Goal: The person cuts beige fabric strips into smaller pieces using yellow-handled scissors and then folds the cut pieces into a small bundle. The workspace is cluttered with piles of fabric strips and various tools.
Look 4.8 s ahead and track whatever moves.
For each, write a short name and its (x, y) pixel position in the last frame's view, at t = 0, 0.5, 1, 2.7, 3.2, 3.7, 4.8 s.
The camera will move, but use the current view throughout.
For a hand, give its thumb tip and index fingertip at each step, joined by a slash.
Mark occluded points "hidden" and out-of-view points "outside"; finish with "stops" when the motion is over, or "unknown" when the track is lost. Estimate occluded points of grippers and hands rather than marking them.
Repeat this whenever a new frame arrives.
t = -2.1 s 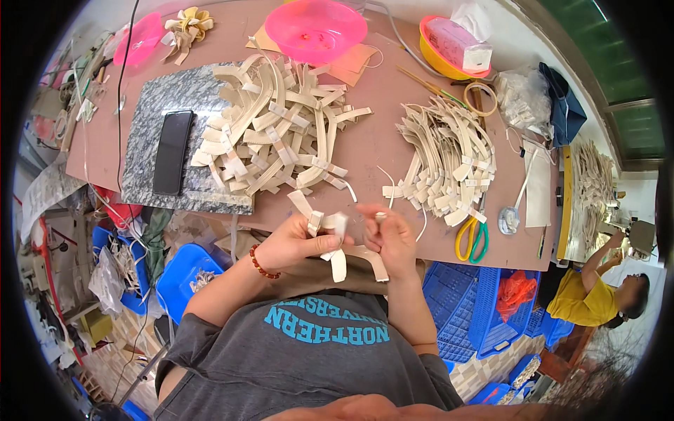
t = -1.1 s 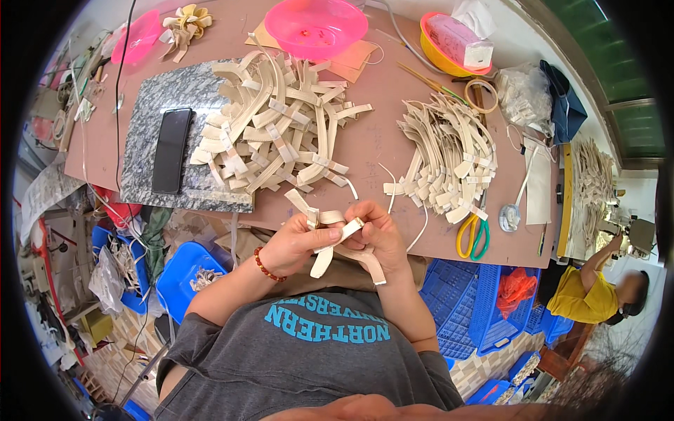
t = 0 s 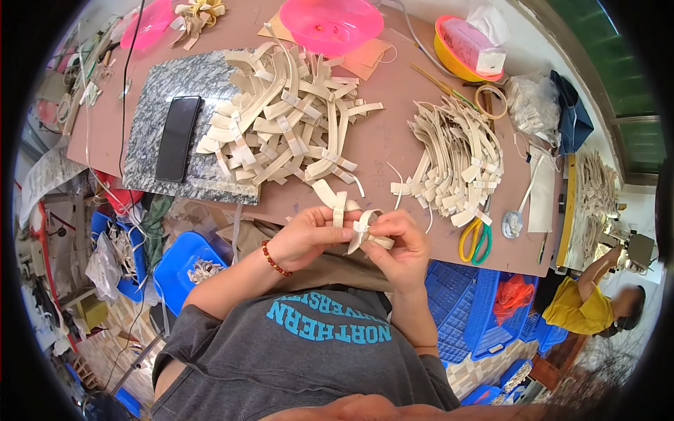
bundle of looped beige straps: (336, 203) (328, 212) (294, 193) (305, 167) (328, 194) (325, 184) (335, 211)
beige forked fabric strap: (364, 230) (360, 226) (350, 207) hidden hidden hidden hidden
beige forked fabric strap: hidden hidden hidden (343, 215) (367, 211) (357, 225) (344, 273)
left hand: (350, 233)/(359, 217) (350, 241)/(356, 225) (299, 207)/(323, 202) (293, 185)/(309, 186) (339, 217)/(343, 213) (331, 202)/(335, 195) (339, 228)/(347, 224)
right hand: (364, 244)/(373, 233) (363, 237)/(369, 227) (368, 220)/(368, 212) (387, 229)/(390, 226) (406, 206)/(412, 205) (406, 215)/(424, 206) (358, 236)/(357, 238)

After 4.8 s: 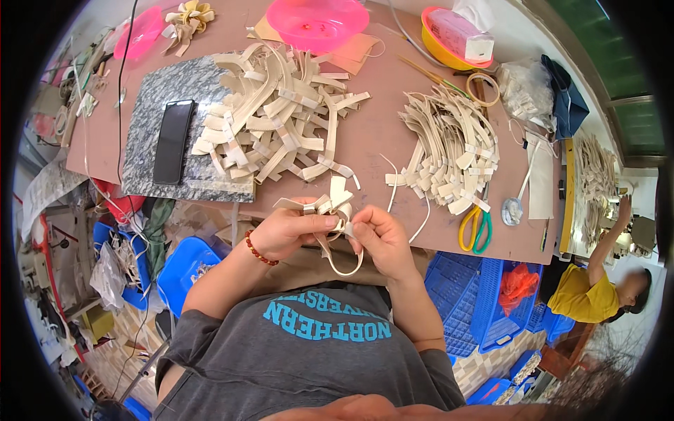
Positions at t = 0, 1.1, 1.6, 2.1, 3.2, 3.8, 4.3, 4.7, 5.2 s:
bundle of looped beige straps: (329, 203) (330, 198) (324, 198) (305, 255) (307, 185) (311, 180) (319, 189) (319, 188) (320, 184)
beige forked fabric strap: (341, 265) (340, 223) (348, 215) hidden hidden hidden hidden hidden hidden
beige forked fabric strap: (332, 129) (332, 129) (332, 129) (332, 129) (369, 215) (351, 228) (342, 233) (343, 234) (347, 221)
left hand: (333, 220)/(342, 216) (345, 227)/(352, 215) (339, 225)/(345, 213) (315, 300)/(337, 293) (314, 191)/(322, 192) (330, 215)/(326, 210) (332, 219)/(338, 216) (332, 213)/(337, 209) (334, 208)/(340, 205)
right hand: (353, 227)/(353, 230) (353, 232)/(355, 234) (366, 224)/(370, 218) (325, 231)/(336, 217) (391, 212)/(371, 186) (379, 210)/(380, 204) (365, 216)/(365, 203) (366, 219)/(359, 208) (350, 223)/(350, 204)

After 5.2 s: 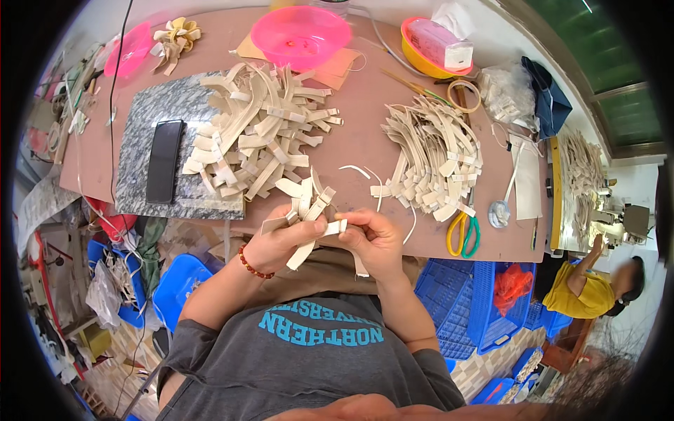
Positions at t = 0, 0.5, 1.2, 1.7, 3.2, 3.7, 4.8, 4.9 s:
bundle of looped beige straps: (306, 199) (313, 195) (300, 212) (296, 202) (280, 193) (299, 202) (309, 219) (278, 208)
beige forked fabric strap: hidden hidden hidden hidden (311, 206) (341, 235) stops
left hand: (322, 222)/(327, 219) (338, 232)/(330, 223) (327, 238)/(327, 226) (319, 219)/(319, 217) (275, 190)/(292, 184) (312, 214)/(320, 203) (327, 241)/(329, 230) (305, 217)/(308, 203)
right hand: (337, 235)/(337, 217) (347, 233)/(350, 219) (345, 231)/(349, 226) (333, 236)/(339, 228) (351, 248)/(352, 244) (385, 246)/(389, 242) (373, 225)/(368, 214) (382, 221)/(379, 212)

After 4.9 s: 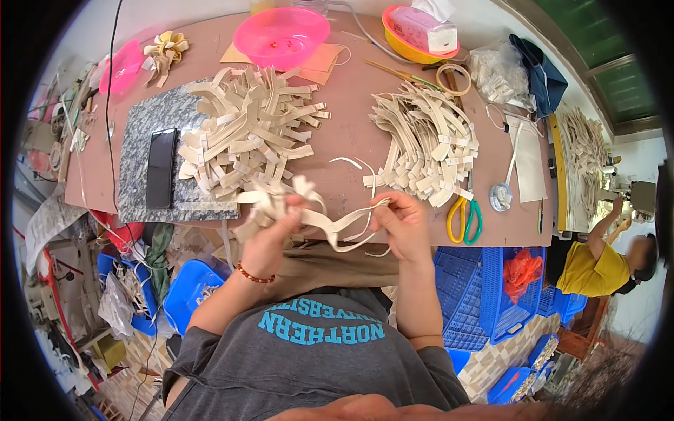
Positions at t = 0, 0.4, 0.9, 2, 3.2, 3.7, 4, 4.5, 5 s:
bundle of looped beige straps: (270, 204) (313, 205) (305, 212) (300, 215) (295, 231) (234, 213) (242, 200) (272, 206) (277, 228)
beige forked fabric strap: (335, 226) (342, 255) (342, 258) (329, 227) hidden hidden hidden hidden hidden
beige forked fabric strap: hidden hidden hidden hidden hidden (282, 113) (269, 205) (317, 244) (323, 245)
left hand: (296, 211)/(299, 198) (333, 223)/(337, 214) (327, 235)/(327, 225) (326, 233)/(323, 228) (310, 257)/(324, 246) (260, 224)/(263, 210) (248, 195)/(268, 186) (298, 218)/(298, 204) (277, 240)/(298, 212)
right hand: (374, 210)/(371, 202) (346, 228)/(346, 216) (349, 228)/(348, 223) (334, 229)/(345, 224) (316, 205)/(326, 200) (280, 120)/(286, 112) (309, 208)/(303, 203) (360, 229)/(365, 218) (350, 218)/(348, 201)

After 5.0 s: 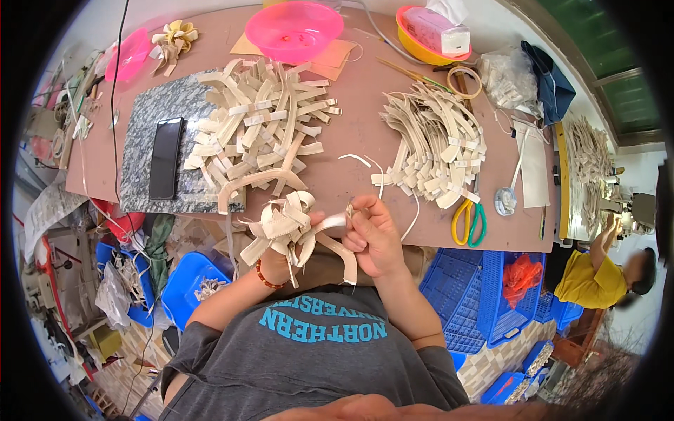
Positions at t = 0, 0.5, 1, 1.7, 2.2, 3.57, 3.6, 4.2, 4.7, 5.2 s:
bundle of looped beige straps: (282, 223) (280, 225) (288, 225) (289, 206) (291, 216) (229, 233) (223, 236) (275, 223) (280, 215) (273, 213)
beige forked fabric strap: (329, 242) (325, 244) (327, 234) (325, 226) (334, 224) hidden hidden hidden hidden hidden
beige forked fabric strap: (260, 177) (260, 177) (260, 177) (260, 177) (260, 177) (250, 180) (250, 181) (318, 257) (326, 239) (325, 236)
left hand: (283, 235)/(304, 207) (285, 236)/(308, 214) (300, 218)/(291, 200) (308, 229)/(318, 206) (321, 239)/(320, 216) (229, 237)/(238, 236) (224, 236)/(232, 234) (270, 222)/(293, 216) (277, 238)/(293, 219) (274, 240)/(280, 226)
right hand: (358, 216)/(356, 198) (348, 219)/(336, 205) (326, 227)/(326, 215) (339, 236)/(338, 223) (338, 226)/(343, 221) (295, 161)/(312, 145) (291, 159)/(309, 141) (353, 220)/(353, 215) (351, 218)/(350, 212) (363, 221)/(365, 213)

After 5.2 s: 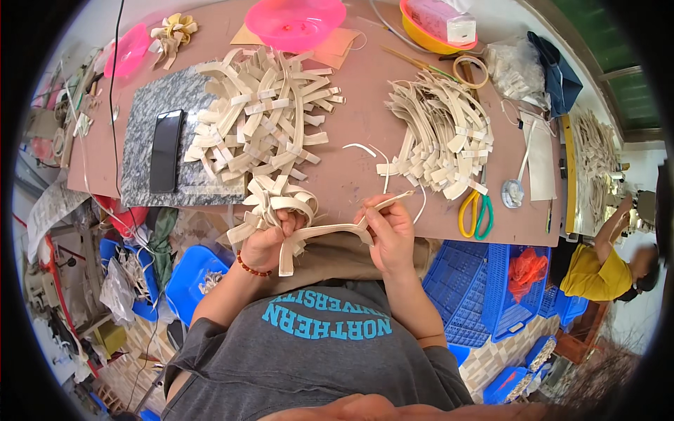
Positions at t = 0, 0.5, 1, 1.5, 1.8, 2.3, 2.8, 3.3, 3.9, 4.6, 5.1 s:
bundle of looped beige straps: (276, 204) (276, 202) (304, 198) (301, 193) (301, 193) (307, 205) stops
beige forked fabric strap: (330, 228) (330, 225) (337, 244) (323, 234) (324, 231) (339, 235) (340, 236) (343, 233) (344, 234) (344, 239) (349, 238)
left hand: (276, 232)/(283, 218) (273, 226)/(286, 219) (324, 220)/(328, 206) (281, 189)/(297, 198) (282, 187)/(295, 194) (332, 233)/(332, 218) (332, 230)/(330, 214) (335, 229)/(332, 215) (339, 237)/(333, 221) (338, 242)/(332, 229) (345, 242)/(339, 218)
right hand: (369, 212)/(370, 204) (389, 199)/(380, 193) (354, 220)/(338, 209) (350, 230)/(347, 215) (344, 231)/(344, 215) (343, 235)/(343, 219) (341, 245)/(341, 227) (341, 244)/(349, 227) (346, 242)/(353, 222) (348, 246)/(351, 226) (348, 248)/(355, 230)

